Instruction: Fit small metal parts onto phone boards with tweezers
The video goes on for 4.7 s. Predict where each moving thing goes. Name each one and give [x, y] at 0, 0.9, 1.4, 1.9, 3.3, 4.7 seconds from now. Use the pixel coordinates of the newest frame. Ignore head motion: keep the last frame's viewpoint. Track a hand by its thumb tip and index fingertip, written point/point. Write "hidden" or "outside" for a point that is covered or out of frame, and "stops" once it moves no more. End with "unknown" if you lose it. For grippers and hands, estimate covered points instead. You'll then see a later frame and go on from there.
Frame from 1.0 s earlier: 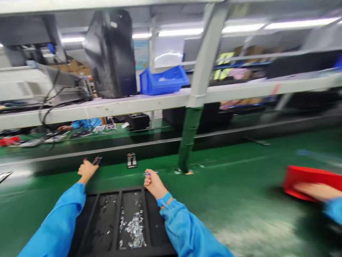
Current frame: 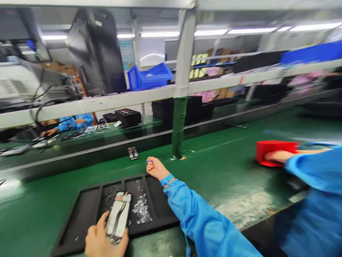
blue-purple tweezers: [150, 162] [147, 175] [149, 176] [148, 176] [147, 174] [149, 176]
right hand: [147, 154]/[145, 157] [140, 180]/[146, 182] [143, 180]/[148, 185] [142, 182]/[147, 185] [140, 178]/[147, 182] [144, 180]/[145, 182]

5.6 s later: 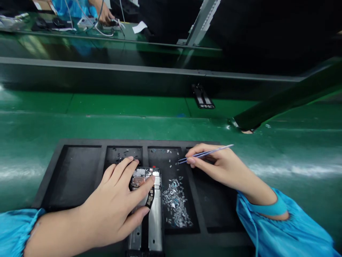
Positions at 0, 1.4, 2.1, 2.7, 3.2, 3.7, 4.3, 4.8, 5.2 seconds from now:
blue-purple tweezers: [205, 153] [170, 212] [141, 178] [141, 179] [178, 177] [169, 145] [168, 148] [169, 148] [181, 134]
open phone assembly: [147, 212] [142, 213] [140, 196] [141, 199] [146, 201] [147, 210] [146, 216] [146, 217] [147, 214]
left hand: [143, 203]/[153, 180] [137, 200]/[136, 189] [130, 193]/[135, 177] [134, 168]/[143, 170] [132, 168]/[139, 171] [137, 170]/[138, 172] [133, 171]/[137, 171] [134, 172]/[136, 170] [135, 174]/[135, 170]
right hand: [188, 158]/[187, 160] [166, 198]/[149, 192] [150, 199]/[137, 193] [154, 200]/[135, 189] [155, 169]/[149, 170] [155, 140]/[158, 153] [158, 144]/[156, 150] [158, 142]/[159, 150] [164, 137]/[167, 146]

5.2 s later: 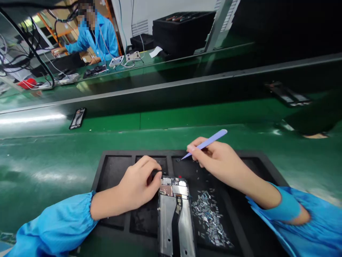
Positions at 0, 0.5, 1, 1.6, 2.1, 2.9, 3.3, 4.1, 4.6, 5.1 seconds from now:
blue-purple tweezers: [205, 144] [198, 151] [205, 144] [191, 164] [195, 162] [204, 144] [224, 146] [222, 161] [218, 160] [226, 156]
open phone assembly: [176, 218] [176, 216] [181, 218] [174, 220] [173, 219] [166, 213] [163, 201] [158, 108] [168, 109] [168, 109]
open phone assembly: [77, 119] [77, 119] [77, 119] [77, 119] [77, 119] [77, 119] [77, 119] [77, 119] [112, 110] [135, 122]
left hand: [162, 181]/[162, 177] outside/[199, 254] [171, 213]/[178, 204] [159, 176]/[165, 180] [160, 178]/[166, 181] [159, 174]/[162, 177] outside/[189, 233] [170, 115]/[157, 91] [111, 113]/[94, 109] [125, 125]/[102, 106]
right hand: [186, 147]/[192, 156] [183, 153]/[185, 161] [184, 148]/[187, 144] [175, 166]/[183, 168] [178, 163]/[187, 167] [193, 144]/[202, 141] [211, 138]/[222, 142] [212, 175]/[209, 173] [205, 170]/[207, 174] [215, 168]/[214, 167]

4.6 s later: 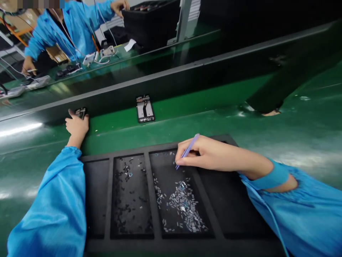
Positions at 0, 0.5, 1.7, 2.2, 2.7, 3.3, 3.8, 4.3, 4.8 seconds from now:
blue-purple tweezers: [188, 151] [193, 146] [198, 145] [190, 145] [219, 137] [158, 143] [154, 150] [153, 158] [143, 160]
open phone assembly: [80, 115] [86, 127] [150, 197] [150, 198] [151, 199] [157, 199] [156, 197] [158, 200] [160, 199]
left hand: [87, 117]/[67, 115] [97, 129]/[67, 112] [161, 221]/[163, 211] unknown
right hand: [176, 163]/[180, 166] [182, 161]/[185, 159] [184, 148]/[196, 159] [181, 153]/[199, 159] [198, 143]/[203, 161] [143, 149]/[147, 155] [144, 156]/[144, 161] [140, 164]/[140, 168] [132, 165]/[130, 165]

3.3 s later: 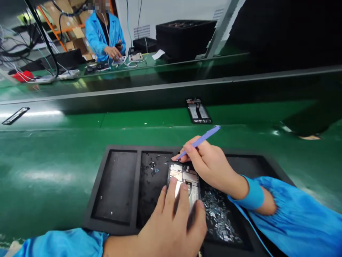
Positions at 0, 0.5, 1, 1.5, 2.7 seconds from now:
blue-purple tweezers: [198, 142] [194, 148] [193, 156] [183, 155] [164, 155]
left hand: outside/[199, 204] [198, 223]/[198, 203] [200, 225]/[198, 204] [197, 222]/[201, 203] [199, 221]/[198, 201]
right hand: [181, 146]/[182, 153] [181, 151]/[179, 158] [178, 159]/[174, 163] [170, 158]/[165, 159] [154, 159]/[155, 166]

